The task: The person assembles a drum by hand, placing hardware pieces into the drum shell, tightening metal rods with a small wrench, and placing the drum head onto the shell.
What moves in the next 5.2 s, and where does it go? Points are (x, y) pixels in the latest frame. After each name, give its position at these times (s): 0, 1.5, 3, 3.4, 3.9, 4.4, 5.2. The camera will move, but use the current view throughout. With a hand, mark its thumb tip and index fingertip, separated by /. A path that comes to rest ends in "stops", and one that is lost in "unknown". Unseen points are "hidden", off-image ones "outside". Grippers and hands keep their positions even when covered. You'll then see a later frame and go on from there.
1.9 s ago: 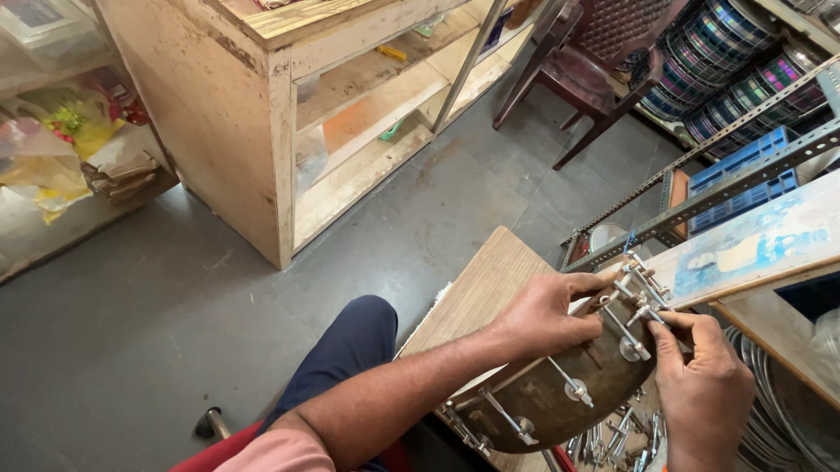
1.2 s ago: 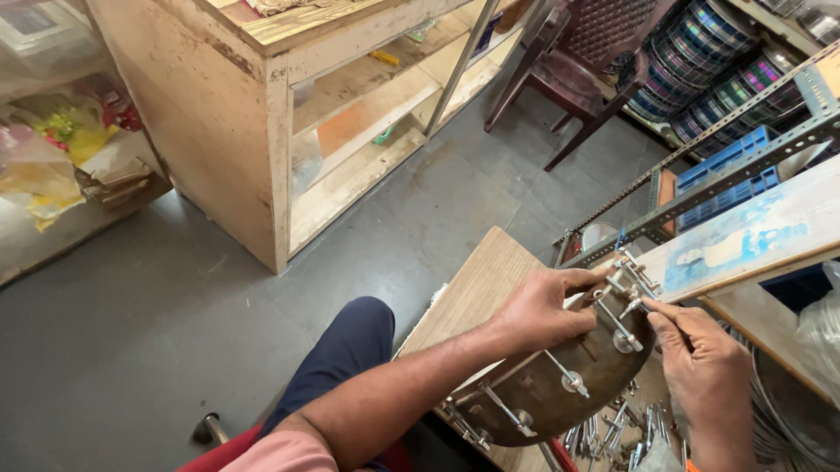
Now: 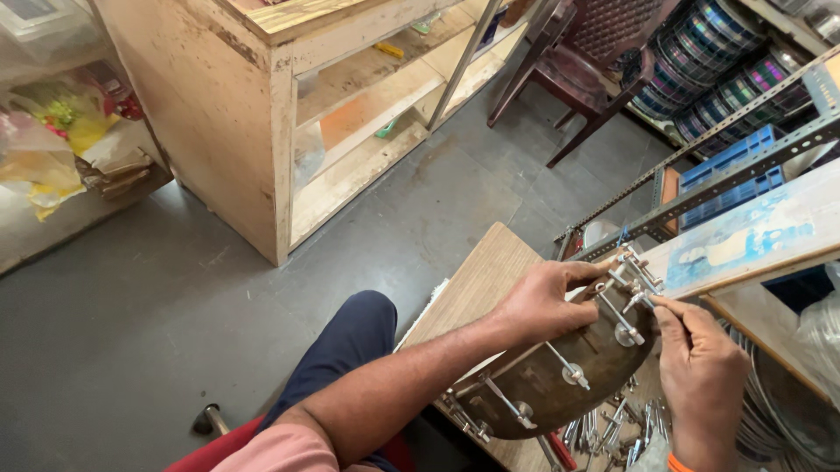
brass bowl-shaped drum shell: (556, 370) (552, 370) (562, 373) (566, 374) (565, 361) (566, 345) (573, 345)
hooked steel tension rod: (637, 292) (627, 292) (635, 299) (639, 304) (638, 274) stops
left hand: (588, 310)/(609, 263) (583, 309)/(602, 263) (597, 309)/(609, 272) (604, 286)/(611, 280) (617, 312)/(624, 257) (595, 288)/(610, 240) (592, 278)/(613, 239)
right hand: (660, 310)/(663, 295) (652, 311)/(660, 302) (673, 321)/(669, 309) (681, 318)/(678, 300) (710, 269)/(705, 254) (700, 245)/(698, 236) (692, 230)/(693, 225)

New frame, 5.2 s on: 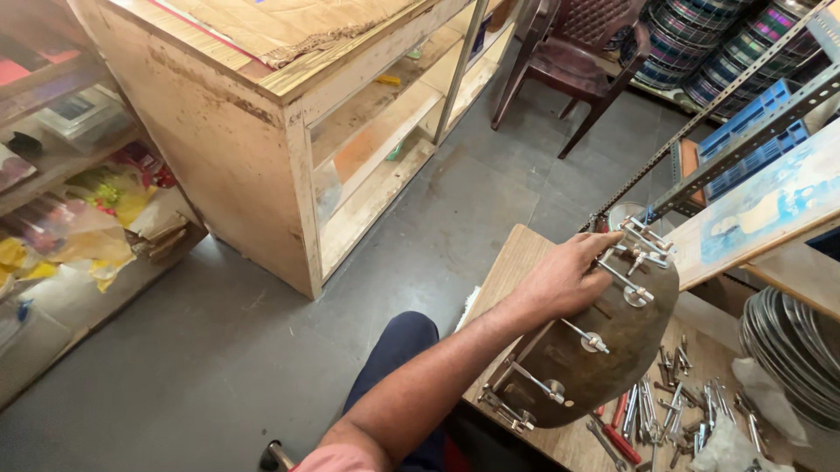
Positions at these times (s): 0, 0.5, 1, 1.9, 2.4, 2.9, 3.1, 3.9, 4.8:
brass bowl-shaped drum shell: (591, 341) (587, 347) (583, 341) (576, 334) (575, 335) (576, 351) (577, 348) (574, 341) (566, 346)
hooked steel tension rod: (643, 254) (643, 254) (649, 269) (624, 251) (610, 251) (626, 269) (625, 265) (627, 261) (621, 276)
left hand: (601, 272)/(618, 230) (604, 276)/(619, 237) (602, 268)/(618, 232) (598, 260)/(606, 229) (589, 261)/(591, 228) (592, 276)/(600, 244) (595, 272)/(602, 241) (597, 265)/(599, 236) (611, 263)/(625, 239)
right hand: (698, 209)/(699, 204) (764, 235)/(757, 236) (652, 268)/(668, 257) (615, 258)/(628, 236) (617, 256)/(634, 246) (626, 267)/(636, 253) (627, 263)/(627, 248) (633, 262)/(637, 242) (628, 275)/(641, 245)

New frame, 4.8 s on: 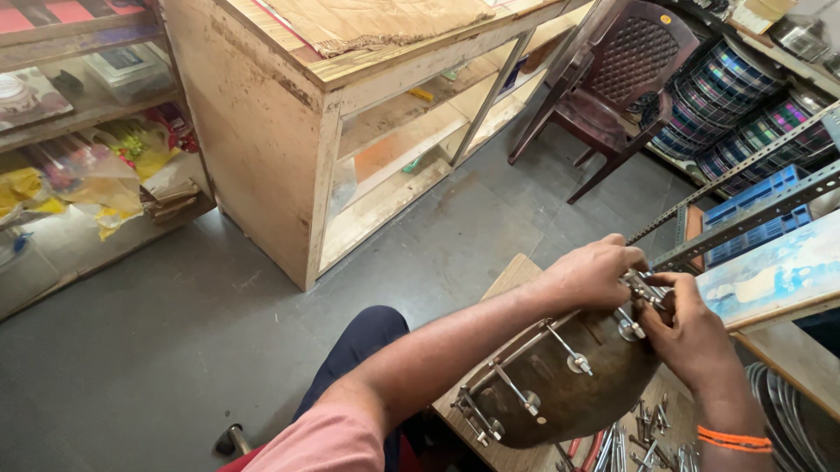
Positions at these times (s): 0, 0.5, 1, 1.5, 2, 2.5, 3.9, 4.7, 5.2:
brass bowl-shaped drum shell: (568, 364) (569, 375) (567, 367) (561, 366) (567, 371) (570, 368) (556, 357) (577, 347) (581, 332)
hooked steel tension rod: (644, 292) (652, 315) (649, 303) (639, 301) (640, 303) (636, 297) (623, 291) (634, 277) hidden
left hand: (627, 288)/(643, 268) (640, 314)/(651, 301) (643, 303)/(650, 293) (627, 298)/(642, 293) (630, 303)/(632, 292) (628, 300)/(629, 288) (605, 277)/(603, 264) (609, 268)/(604, 256) (600, 248)/(595, 255)
right hand: (641, 304)/(657, 277) (648, 326)/(664, 325) (662, 326)/(663, 307) (642, 316)/(656, 308) (709, 333)/(695, 342) (645, 316)/(656, 298) (632, 299)/(648, 292) outside/(625, 457) outside

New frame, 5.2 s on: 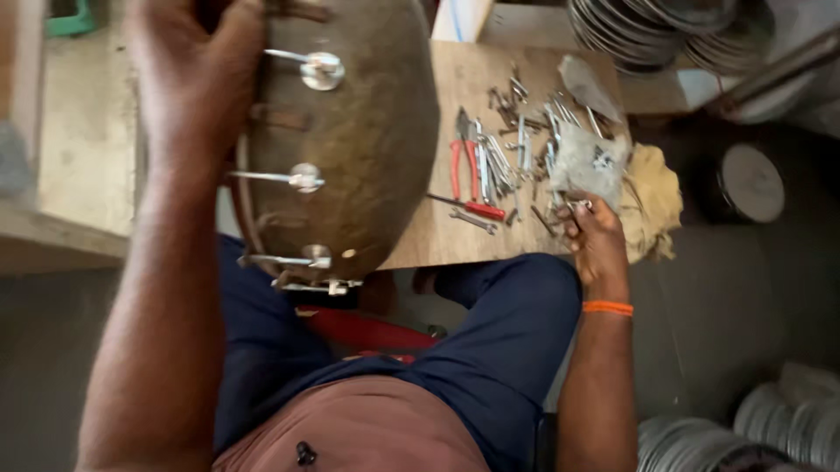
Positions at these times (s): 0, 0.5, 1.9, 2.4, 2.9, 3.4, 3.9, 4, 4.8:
brass bowl-shaped drum shell: (335, 138) (334, 137) (344, 166) (358, 162) (333, 188) (346, 174) (356, 174) (355, 174) (342, 172)
hooked steel tension rod: hidden hidden (336, 17) outside (368, 29) (374, 23) (381, 29) (378, 26) (410, 35)
left hand: (240, 6)/(239, 24) (240, 7)/outside (299, 27)/(304, 9) outside outside (336, 6)/outside (342, 15)/outside (336, 9)/outside (363, 49)/(372, 33)
right hand: (581, 206)/(575, 194) (577, 194)/(562, 175) (333, 93)/(352, 64) (377, 95)/(388, 91) (486, 74)/(491, 43) (516, 100)/(507, 88) (417, 47)/(419, 28) (412, 54)/(412, 38) (456, 21)/(461, 21)

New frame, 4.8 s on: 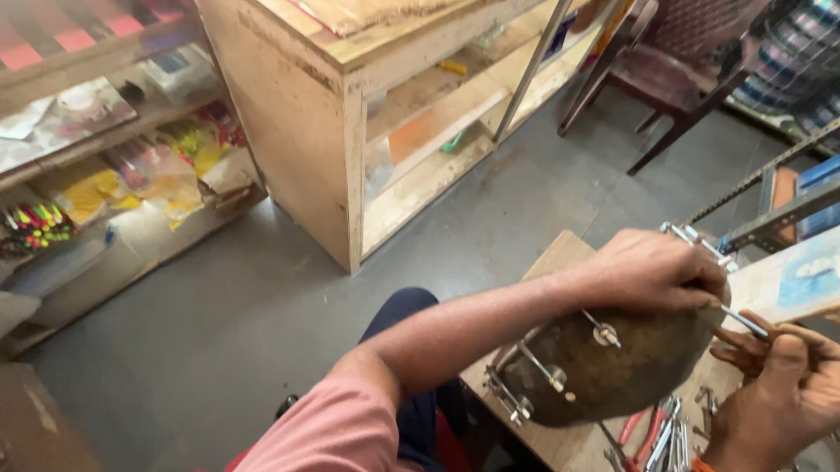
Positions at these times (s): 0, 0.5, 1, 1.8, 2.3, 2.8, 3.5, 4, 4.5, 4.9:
brass bowl-shaped drum shell: (610, 344) (609, 344) (611, 349) (624, 358) (621, 353) (622, 349) (629, 316) (735, 356) (707, 335) (717, 338)
hooked steel tension rod: (740, 319) (737, 320) (736, 321) (742, 324) hidden hidden hidden hidden outside outside
left hand: (707, 304)/(716, 298) (708, 308)/(715, 297) (710, 307)/(716, 301) (719, 311)/(725, 301) (717, 315)/(729, 301) (717, 315)/(729, 302) (709, 250)/(721, 250) (709, 362)/(752, 310) (680, 322)/(694, 291) (697, 338)/(696, 296)
right hand: (782, 337)/(782, 338) (756, 336)/(763, 336) (773, 343)/(753, 357) (764, 323)/(743, 317) unknown

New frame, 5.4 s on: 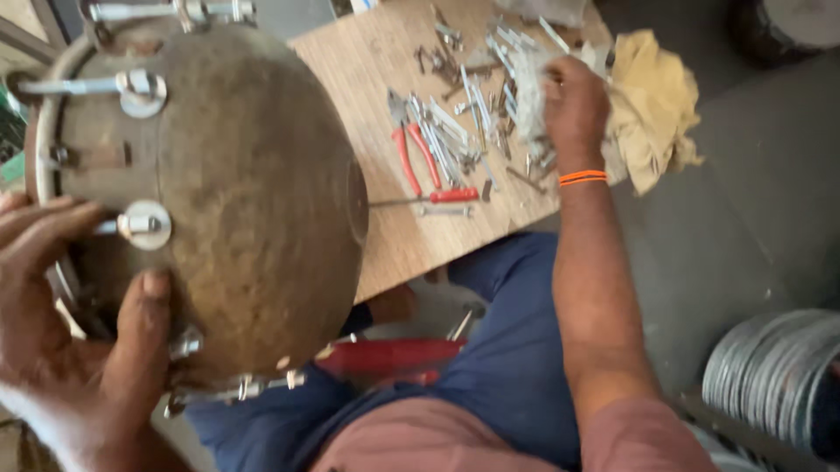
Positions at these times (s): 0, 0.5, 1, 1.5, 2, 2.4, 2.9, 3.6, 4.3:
brass bowl-shaped drum shell: (210, 210) (138, 274) (89, 308) (125, 310) (138, 300) (164, 283) (160, 295) (152, 314) (120, 324)
small open-ended steel wrench: (445, 211) (445, 211) (445, 211) (445, 211) (439, 218) (442, 215) (442, 210) (441, 245) (96, 410)
left hand: (150, 273)/(90, 241) (69, 297)/(3, 251) (23, 279)/outside (14, 271)/outside outside (24, 244)/(35, 225) unknown
right hand: (541, 91)/(545, 77) (462, 212)/(454, 195) (459, 204)/(458, 189) (449, 216)/(452, 197) (456, 233)/(463, 217) (462, 225)/(463, 210) (460, 221)/(465, 209) (438, 232)/(437, 224) (99, 429)/(178, 335)

